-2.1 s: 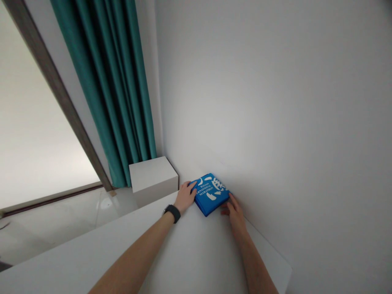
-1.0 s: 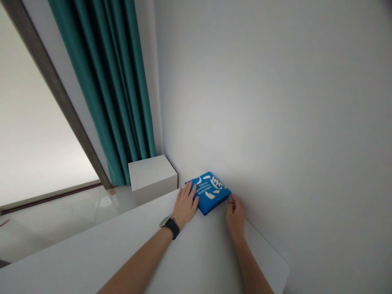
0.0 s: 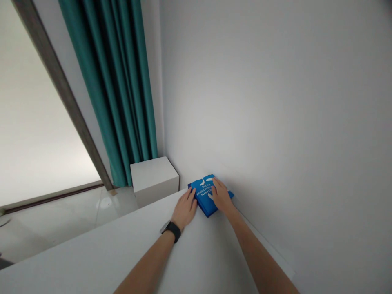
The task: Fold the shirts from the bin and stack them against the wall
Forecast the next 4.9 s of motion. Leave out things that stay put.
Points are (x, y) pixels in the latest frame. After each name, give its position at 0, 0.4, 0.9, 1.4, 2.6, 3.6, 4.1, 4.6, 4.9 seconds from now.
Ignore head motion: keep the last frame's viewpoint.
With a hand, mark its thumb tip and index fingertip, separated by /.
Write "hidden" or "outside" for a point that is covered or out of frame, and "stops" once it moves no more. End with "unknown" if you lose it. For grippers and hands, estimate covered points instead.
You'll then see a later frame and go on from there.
left hand: (195, 200)/(196, 189) (202, 209)/(205, 197) (209, 212)/(211, 211) (192, 196)/(193, 187) (204, 204)/(207, 192) (210, 227)/(219, 213) (201, 225)/(204, 208) (192, 227)/(197, 211) (188, 224)/(193, 210)
right hand: (214, 186)/(211, 179) (235, 205)/(235, 195) (231, 205)/(231, 194) (230, 207)/(229, 197) (224, 205)/(224, 193) (222, 206)/(221, 195) (214, 220)/(211, 204) (211, 188)/(216, 180) (201, 181)/(208, 177)

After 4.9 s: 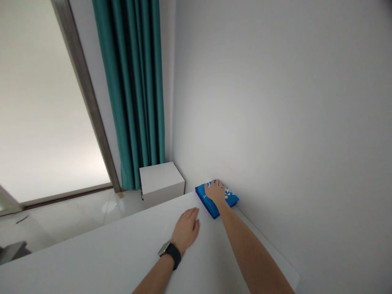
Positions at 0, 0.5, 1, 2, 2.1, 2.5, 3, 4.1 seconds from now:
left hand: (196, 221)/(200, 210) (195, 221)/(200, 212) (194, 220)/(200, 214) (167, 233)/(169, 234) (155, 240)/(158, 241) outside/(79, 291) outside unknown
right hand: (207, 184)/(213, 181) (200, 194)/(200, 185) (214, 211)/(214, 196) (186, 231)/(179, 224) (175, 238)/(167, 230) (126, 273)/(113, 270) outside unknown

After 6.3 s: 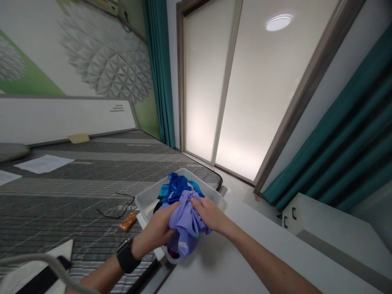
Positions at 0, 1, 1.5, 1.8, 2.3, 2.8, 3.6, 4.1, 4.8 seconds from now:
lavender T-shirt with colorful print: (186, 222) (232, 242) (316, 288) outside outside outside (304, 278) (333, 283) (318, 275)
left hand: (178, 225)/(187, 209) (216, 213)/(217, 200) (282, 258)/(273, 226) outside/(314, 285) (261, 235)/(260, 231) outside (292, 262)/(293, 271) (310, 259)/(314, 260) (269, 223)/(272, 226)
right hand: (192, 197)/(192, 206) (237, 221)/(231, 207) (339, 293)/(321, 267) outside outside outside outside outside outside

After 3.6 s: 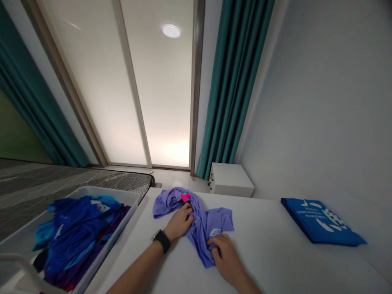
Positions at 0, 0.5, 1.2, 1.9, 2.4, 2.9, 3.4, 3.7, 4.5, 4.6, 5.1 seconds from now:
lavender T-shirt with colorful print: (197, 220) (213, 211) (202, 213) (201, 220) (203, 218) (205, 218) (212, 205) (218, 194) (204, 206) (204, 209) (205, 227)
left hand: (193, 215)/(195, 220) (205, 205)/(208, 204) (174, 198)/(179, 199) (173, 212)/(171, 219) (173, 220)/(168, 231) (173, 220)/(173, 224) (189, 185)/(194, 183) (197, 169)/(200, 164) (182, 218)/(185, 212) (181, 222)/(183, 217) (184, 250)/(181, 245)
right hand: (215, 247)/(205, 250) (223, 237)/(215, 223) (224, 230)/(220, 228) (238, 226)/(232, 225) (217, 242)/(210, 234) (230, 236)/(221, 233) (235, 221)/(230, 220) (236, 191)/(236, 189) (232, 222)/(225, 219) (233, 226)/(226, 224) (235, 255)/(239, 261)

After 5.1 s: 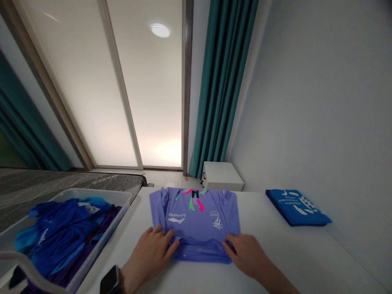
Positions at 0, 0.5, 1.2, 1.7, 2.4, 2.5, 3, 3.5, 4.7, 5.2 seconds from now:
lavender T-shirt with colorful print: (197, 220) (198, 223) (193, 227) (196, 237) (205, 234) (206, 234) (206, 231) (207, 230) (207, 234) (219, 236)
left hand: (177, 242)/(174, 239) (187, 220)/(189, 208) (173, 226)/(172, 210) (180, 250)/(185, 228) (159, 222)/(159, 212) (156, 222)/(156, 217) (153, 230)/(152, 233) (156, 220)/(156, 218) (156, 222)/(159, 222) (168, 220)/(174, 214)
right hand: (225, 243)/(228, 248) (216, 227)/(210, 215) (207, 236)/(202, 218) (211, 249)/(209, 228) (221, 236)/(218, 220) (223, 240)/(219, 223) (193, 225)/(188, 214) (183, 217)/(179, 208) (190, 230)/(186, 215) (208, 229)/(206, 216)

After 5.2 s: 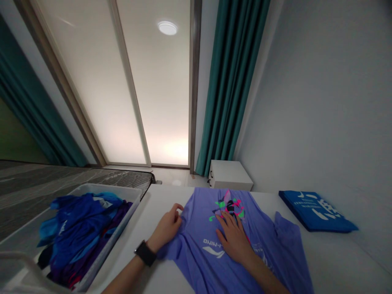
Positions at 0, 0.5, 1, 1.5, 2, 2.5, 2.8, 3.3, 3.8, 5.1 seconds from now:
lavender T-shirt with colorful print: (230, 237) (226, 237) (213, 234) (209, 211) (210, 223) (209, 223) (210, 235) (212, 239) (220, 241) (218, 240)
left hand: (178, 217)/(183, 212) (183, 216)/(186, 206) (171, 191)/(173, 191) (161, 196)/(164, 195) (159, 213)/(160, 213) (194, 222)/(195, 208) (193, 240)/(195, 221) (190, 216)/(190, 201) (192, 223)/(191, 209) (163, 220)/(161, 229)
right hand: (218, 229)/(216, 215) (273, 225)/(275, 215) (256, 203)/(249, 193) (262, 203)/(252, 198) (264, 227)/(257, 222) (222, 221)/(221, 208) (226, 238)/(224, 222) (226, 220)/(226, 207) (231, 223)/(231, 212) (186, 200)/(182, 199)

